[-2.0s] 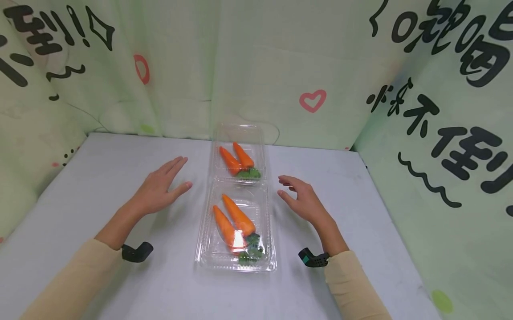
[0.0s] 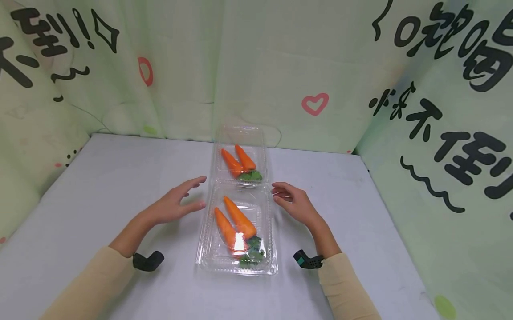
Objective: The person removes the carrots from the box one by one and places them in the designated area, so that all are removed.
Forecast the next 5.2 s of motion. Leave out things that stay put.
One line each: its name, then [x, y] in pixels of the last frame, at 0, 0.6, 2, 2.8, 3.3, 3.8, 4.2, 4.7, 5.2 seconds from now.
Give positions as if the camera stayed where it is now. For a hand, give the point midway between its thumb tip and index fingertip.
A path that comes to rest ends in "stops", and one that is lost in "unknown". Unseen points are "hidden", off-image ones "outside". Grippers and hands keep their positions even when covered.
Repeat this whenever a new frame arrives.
left hand: [214, 191] [217, 195] [221, 198] stops

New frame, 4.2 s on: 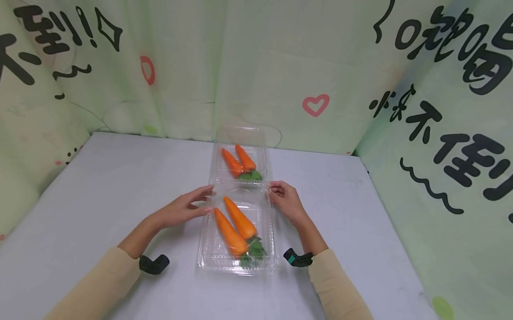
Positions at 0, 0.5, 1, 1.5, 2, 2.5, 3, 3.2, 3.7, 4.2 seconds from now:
clear plastic clamshell box lid: [237, 227] [240, 226] [240, 226] [241, 226] [242, 224] [242, 222] [241, 215] [240, 213] [235, 206] [229, 203]

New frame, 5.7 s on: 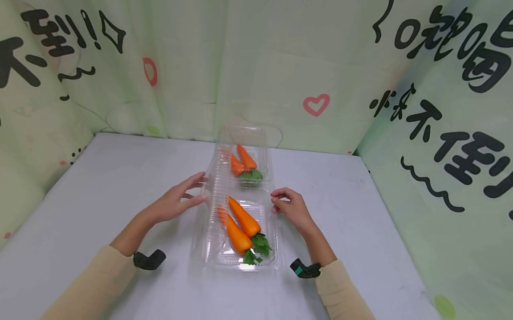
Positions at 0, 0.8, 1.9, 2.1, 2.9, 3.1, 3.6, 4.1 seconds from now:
clear plastic clamshell box lid: [214, 201] [203, 202] [192, 202] [190, 203] [184, 207] [182, 208] [179, 209] [176, 211]
left hand: [215, 185] [210, 181] [203, 175] [202, 173] [197, 170] [196, 169] [191, 165] [185, 164]

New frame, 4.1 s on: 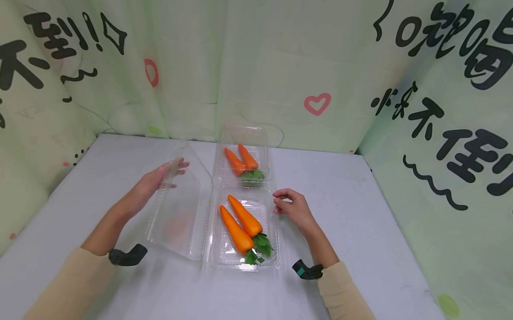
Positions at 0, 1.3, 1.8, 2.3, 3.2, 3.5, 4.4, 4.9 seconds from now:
clear plastic clamshell box lid: [178, 211] [172, 212] [169, 213] [168, 215] [167, 218] [166, 219] [166, 221] [167, 223]
left hand: [186, 164] [174, 165] [169, 166] [165, 167] [162, 171] [161, 173] [159, 178] [158, 184]

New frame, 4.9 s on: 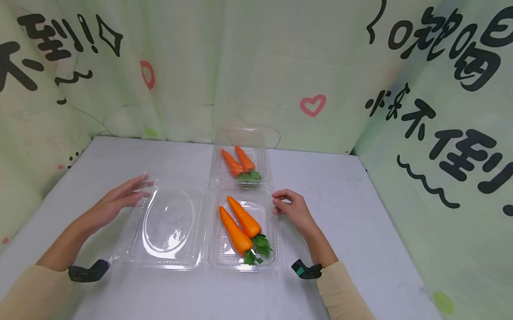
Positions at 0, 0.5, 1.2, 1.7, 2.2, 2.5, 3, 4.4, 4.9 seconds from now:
left hand: [155, 185] [156, 192] [158, 197] [160, 199] [161, 198] [160, 196] [166, 192] [191, 190] [199, 191]
right hand: [279, 197] [279, 197] [279, 198] [279, 198] [282, 196] [282, 195] [279, 192] [265, 194] [261, 196]

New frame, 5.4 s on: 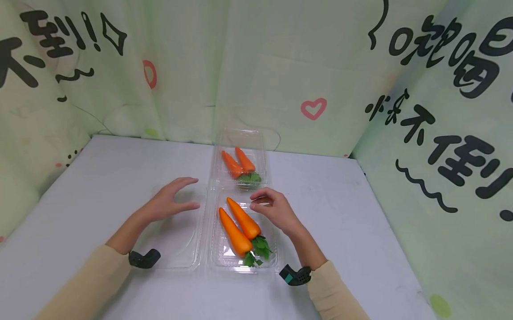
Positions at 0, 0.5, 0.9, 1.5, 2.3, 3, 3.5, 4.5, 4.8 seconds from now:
orange carrot with green leaves: [246, 221] [246, 221] [246, 221] [246, 221] [246, 221] [246, 221] [245, 222] [245, 215] [246, 211]
left hand: [207, 192] [212, 194] [216, 195] [219, 197] unknown
right hand: [257, 200] [255, 203] [254, 203] [253, 206] [249, 211] [248, 216] [248, 217] [250, 210] [252, 207]

